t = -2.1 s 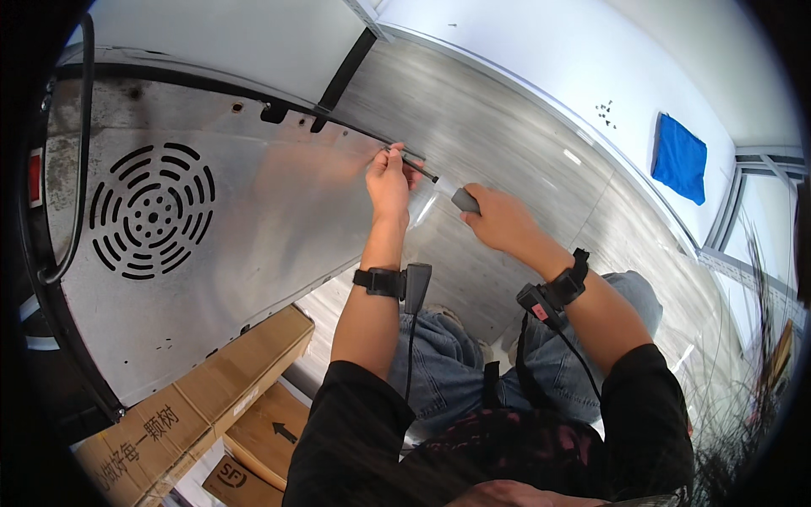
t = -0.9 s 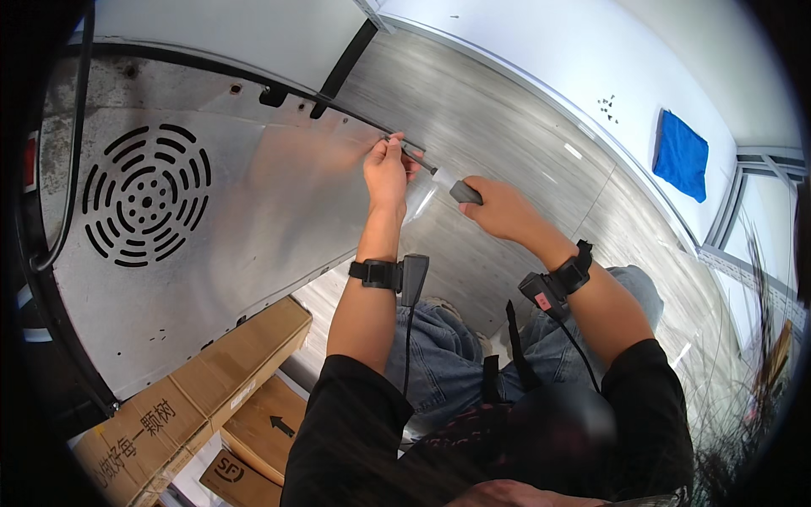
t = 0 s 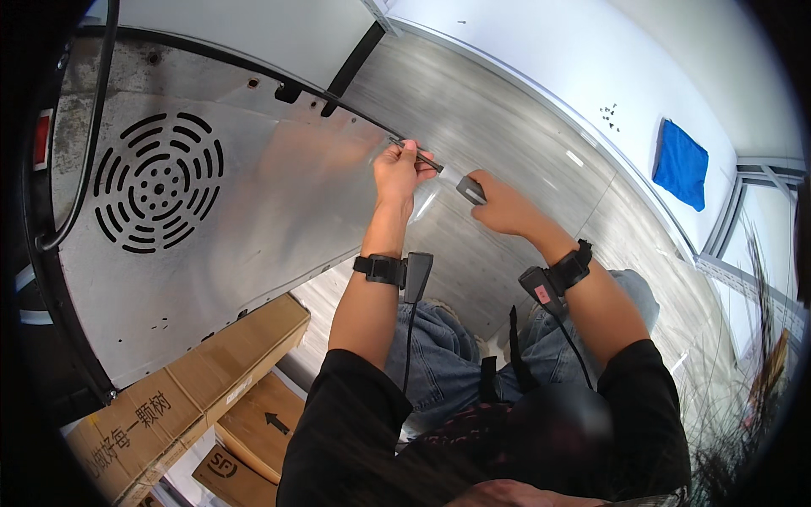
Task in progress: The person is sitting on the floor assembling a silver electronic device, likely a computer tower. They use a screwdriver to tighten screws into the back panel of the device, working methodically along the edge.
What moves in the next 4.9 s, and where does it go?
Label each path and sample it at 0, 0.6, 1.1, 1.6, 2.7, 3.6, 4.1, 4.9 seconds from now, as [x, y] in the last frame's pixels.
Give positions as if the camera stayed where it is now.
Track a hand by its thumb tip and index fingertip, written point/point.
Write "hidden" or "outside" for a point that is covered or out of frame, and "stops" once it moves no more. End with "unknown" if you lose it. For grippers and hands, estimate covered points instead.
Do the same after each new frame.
left hand: [411, 139]/[420, 147] [428, 146]/[429, 153] [450, 162]/[441, 166] [454, 168]/[444, 169] [454, 168]/[445, 169] [449, 166]/[438, 165] [449, 169]/[436, 162] [401, 136]/[408, 138]
right hand: [478, 208]/[472, 183] [472, 212]/[462, 187] [473, 211]/[468, 186] [474, 214]/[468, 190] [473, 219]/[468, 194] stops

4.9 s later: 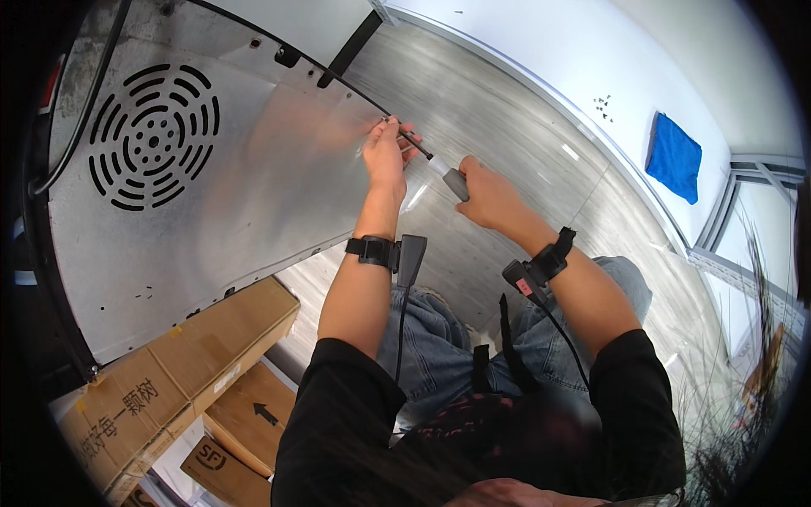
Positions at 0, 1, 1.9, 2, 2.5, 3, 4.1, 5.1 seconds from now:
screwdriver with gray handle: [440, 166] [505, 160] [610, 147] [607, 145] [550, 145] [456, 170] [446, 169] [446, 167]
small screw: [387, 119] [451, 110] [577, 111] [574, 110] hidden hidden hidden hidden
left hand: [395, 118]/[402, 120] [446, 103]/[454, 105] [584, 107]/[582, 102] [584, 107]/[582, 102] [519, 113]/[525, 111] [417, 139]/[425, 139] [409, 136]/[419, 137] [409, 133]/[418, 137]
right hand: [460, 205]/[468, 174] [533, 195]/[528, 176] [622, 189]/[622, 176] [620, 186]/[620, 174] [572, 176]/[571, 157] [475, 194]/[476, 179] [453, 186]/[462, 178] [455, 180]/[460, 181]

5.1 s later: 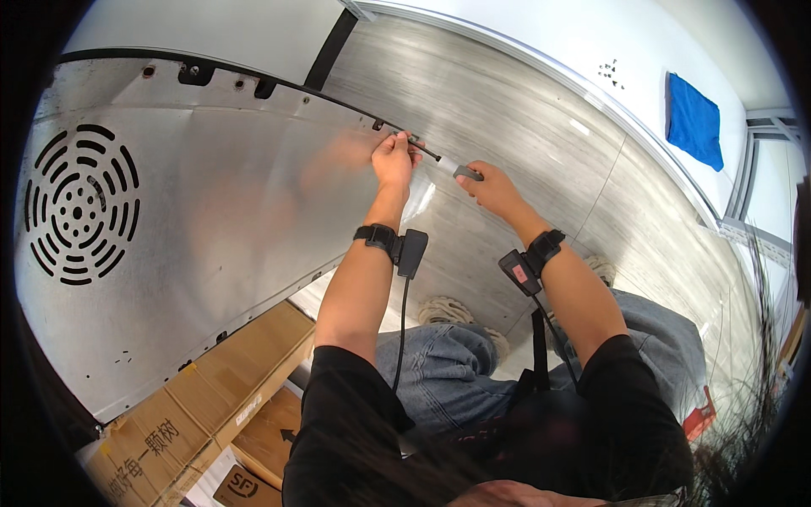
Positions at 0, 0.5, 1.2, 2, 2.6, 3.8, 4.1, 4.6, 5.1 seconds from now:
left hand: [401, 133]/[412, 135] [403, 131]/[412, 141] [429, 140]/[429, 151] [460, 159]/[453, 156] [463, 156]/[456, 156] [449, 157]/[441, 154] [454, 159]/[443, 156] [453, 159]/[442, 155] [448, 164]/[438, 151]
right hand: [459, 178]/[465, 178] [456, 176]/[465, 176] [474, 186]/[468, 166] [479, 189]/[476, 167] [476, 193]/[476, 169] [469, 199]/[465, 174] stops

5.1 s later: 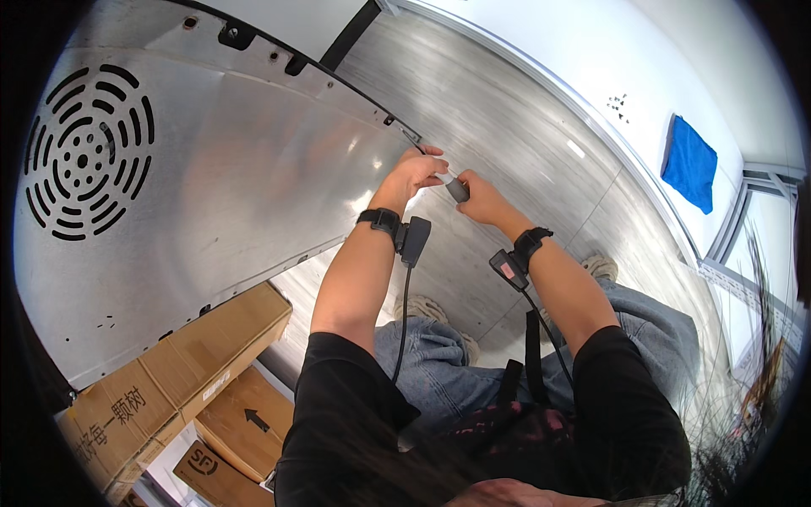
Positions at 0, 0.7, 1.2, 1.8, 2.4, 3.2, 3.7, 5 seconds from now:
screwdriver with gray handle: [447, 179] [458, 178] [536, 170] [565, 179] [498, 181] [457, 183] [453, 177] [454, 174]
small screw: hidden [422, 135] [522, 101] [590, 102] hidden hidden hidden hidden
left hand: [447, 168]/[440, 153] [420, 129]/[428, 134] [519, 99]/[518, 102] [588, 100]/[586, 97] [477, 146]/[489, 141] [423, 153]/[429, 152] [418, 148]/[421, 144] [442, 157]/[445, 164]
right hand: [458, 206]/[459, 183] [475, 206]/[475, 185] [533, 196]/[538, 181] [556, 197]/[565, 185] [505, 208]/[508, 190] [468, 203]/[470, 196] [465, 193]/[471, 185] [470, 194]/[474, 176]

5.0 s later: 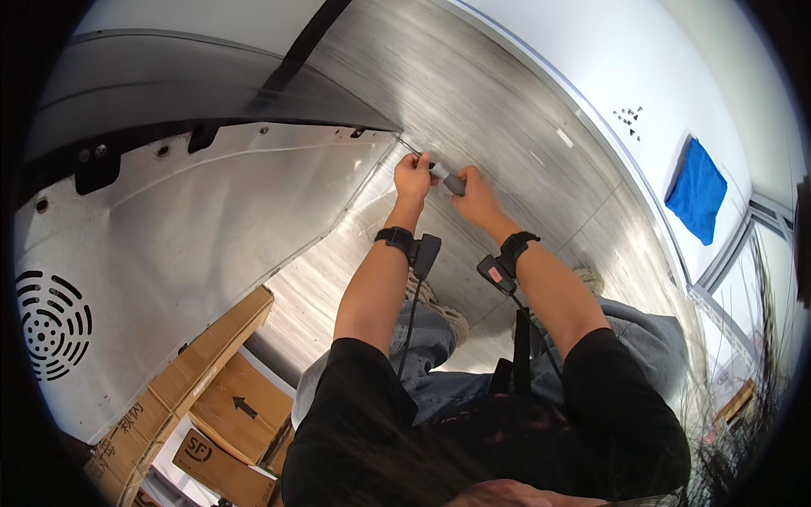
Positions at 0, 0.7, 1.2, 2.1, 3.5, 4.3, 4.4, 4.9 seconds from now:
left hand: [428, 153]/[430, 159] [447, 167]/[440, 165] [445, 168]/[438, 164] [444, 168]/[434, 161] [449, 167]/[440, 163] [436, 167]/[432, 160] [435, 167]/[432, 158] [447, 169]/[437, 166]
right hand: [455, 194]/[461, 174] [454, 196]/[456, 176] [449, 200]/[453, 180] [448, 204]/[451, 183] [459, 201]/[460, 182] stops

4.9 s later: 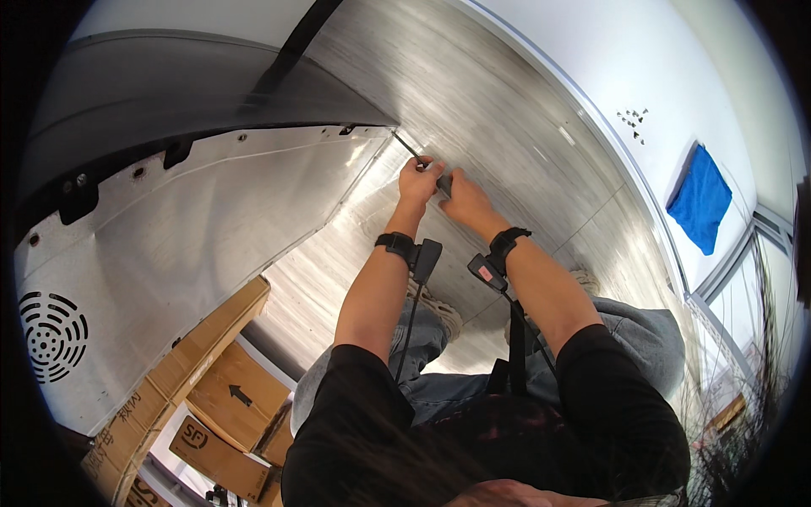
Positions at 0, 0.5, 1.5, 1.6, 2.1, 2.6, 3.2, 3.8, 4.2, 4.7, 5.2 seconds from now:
screwdriver with gray handle: [435, 175] [433, 171] [433, 175] [436, 177] [483, 163] [523, 179] [522, 172] [422, 220] [397, 233] [366, 257] [363, 253]
small screw: hidden [395, 133] [397, 135] [400, 136] [451, 113] [611, 109] hidden hidden hidden hidden hidden
left hand: [443, 164]/[432, 161] [417, 147]/[411, 143] [394, 132]/[398, 135] [397, 133]/[400, 137] [450, 107]/[456, 109] [606, 110]/[607, 103] [575, 108]/[579, 102] [375, 193]/[383, 194] [351, 213]/[361, 206] [329, 232]/[334, 225] [327, 224]/[331, 219]
right hand: [445, 204]/[453, 182] [452, 199]/[454, 179] [449, 204]/[457, 183] [450, 205]/[458, 184] [489, 192]/[501, 175] [528, 212]/[541, 200] [519, 198]/[530, 187] [441, 241]/[444, 223] [415, 255]/[416, 235] [380, 277]/[383, 258] [375, 271]/[379, 254]

